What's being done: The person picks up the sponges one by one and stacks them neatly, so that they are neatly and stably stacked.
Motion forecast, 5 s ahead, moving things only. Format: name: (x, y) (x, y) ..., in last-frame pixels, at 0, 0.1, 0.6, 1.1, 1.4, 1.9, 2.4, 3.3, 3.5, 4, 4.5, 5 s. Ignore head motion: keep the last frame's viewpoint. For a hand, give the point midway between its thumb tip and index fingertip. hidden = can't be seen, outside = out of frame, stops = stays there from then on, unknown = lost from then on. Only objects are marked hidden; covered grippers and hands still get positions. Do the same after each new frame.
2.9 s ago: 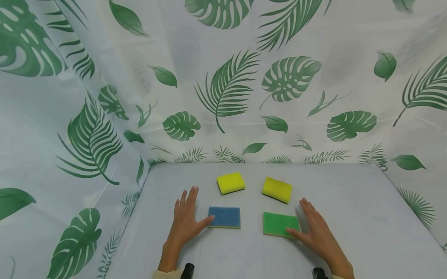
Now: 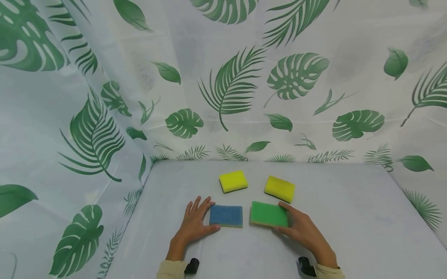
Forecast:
green sponge: (270, 215) (267, 213) (255, 209) (241, 212) (234, 211) (226, 212) stops
right hand: (283, 215) (280, 214) (270, 210) (256, 211) (248, 211) (241, 211) (242, 213) (258, 195) (265, 191) (280, 186) (288, 184) (293, 185)

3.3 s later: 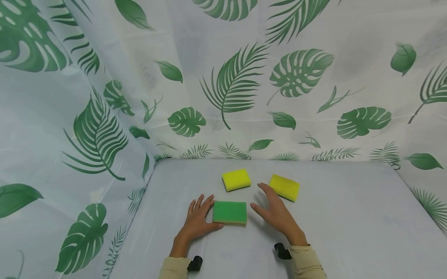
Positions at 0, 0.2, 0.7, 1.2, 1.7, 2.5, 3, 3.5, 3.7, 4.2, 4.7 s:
yellow sponge: (285, 188) (285, 188) (285, 188) (285, 188) (285, 188) (283, 187) (283, 187) (282, 186) (282, 185) (277, 186) (267, 188)
right hand: (261, 194) (268, 190) (283, 184) (292, 183) (297, 183) (296, 188) (297, 190) (297, 189) (297, 189) (293, 188) (282, 189)

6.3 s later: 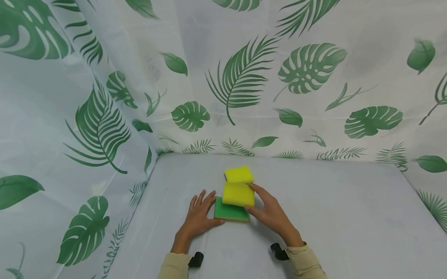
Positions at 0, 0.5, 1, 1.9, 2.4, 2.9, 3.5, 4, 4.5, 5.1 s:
yellow sponge: (238, 194) (234, 200) (232, 205) stops
right hand: (254, 196) (249, 201) (248, 205) (254, 196) (265, 186) (271, 179) (265, 177) (261, 177) (257, 176) unknown

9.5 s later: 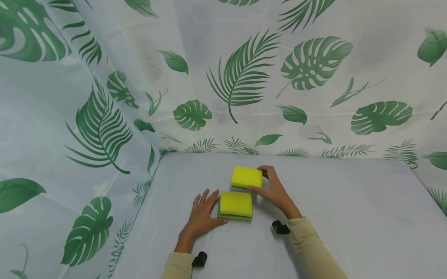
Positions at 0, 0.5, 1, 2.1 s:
yellow sponge: (247, 177) (245, 182) (240, 188) (236, 199)
right hand: (260, 177) (258, 181) (254, 188) (250, 198)

